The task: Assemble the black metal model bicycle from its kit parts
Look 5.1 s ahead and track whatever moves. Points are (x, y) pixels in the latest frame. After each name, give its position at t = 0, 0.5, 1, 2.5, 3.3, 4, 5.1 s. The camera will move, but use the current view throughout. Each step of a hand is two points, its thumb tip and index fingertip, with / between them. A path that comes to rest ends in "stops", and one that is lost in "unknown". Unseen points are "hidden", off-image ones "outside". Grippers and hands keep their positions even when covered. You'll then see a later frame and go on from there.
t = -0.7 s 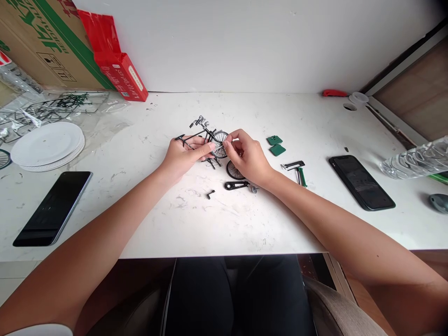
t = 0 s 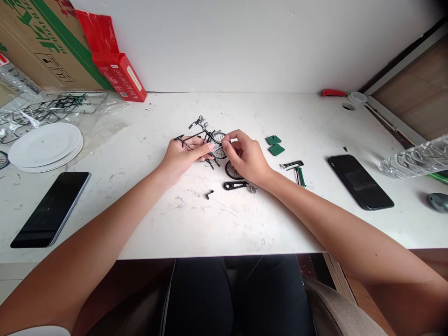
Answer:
black model bicycle frame with front wheel: (204, 137) (204, 137) (205, 137) (202, 133) (194, 130) (196, 131) (202, 137)
left hand: (216, 144)/(209, 147) (217, 144)/(210, 147) (216, 144)/(210, 145) (216, 144)/(208, 141) (209, 139)/(201, 136) (210, 140)/(202, 136) (218, 148)/(208, 142)
right hand: (222, 141)/(225, 146) (219, 146)/(227, 142) (221, 144)/(225, 130) (233, 133)/(231, 124) (233, 163)/(230, 164) (228, 144)/(229, 147) (222, 145)/(221, 146)

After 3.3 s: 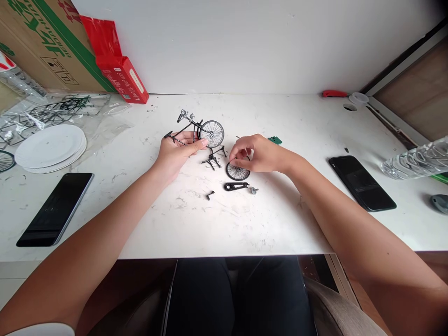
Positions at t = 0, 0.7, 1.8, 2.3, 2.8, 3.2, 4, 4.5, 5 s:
black model bicycle frame with front wheel: (195, 132) (197, 133) (203, 138) stops
left hand: (209, 140)/(201, 137) (211, 142)/(203, 137) (218, 149)/(208, 143) stops
right hand: (233, 164)/(231, 165) (229, 145)/(230, 148) (222, 146)/(221, 147) (222, 145)/(224, 147) (223, 144)/(226, 147) (220, 146)/(226, 148) (222, 146)/(223, 145) (223, 148)/(227, 155) (223, 149)/(228, 155)

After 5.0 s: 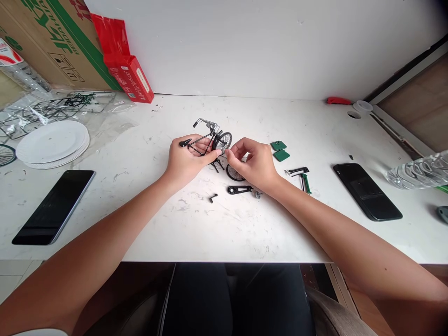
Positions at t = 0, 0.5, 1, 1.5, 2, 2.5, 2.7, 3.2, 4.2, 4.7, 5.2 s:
right hand: (228, 152)/(233, 158) (228, 152)/(233, 157) (230, 153)/(234, 157) (230, 152)/(234, 156) (231, 152)/(237, 156) (230, 151)/(237, 155) (230, 150)/(237, 153) (229, 150)/(236, 153) (229, 145)/(231, 148) (231, 142)/(234, 155) (229, 143)/(236, 155)

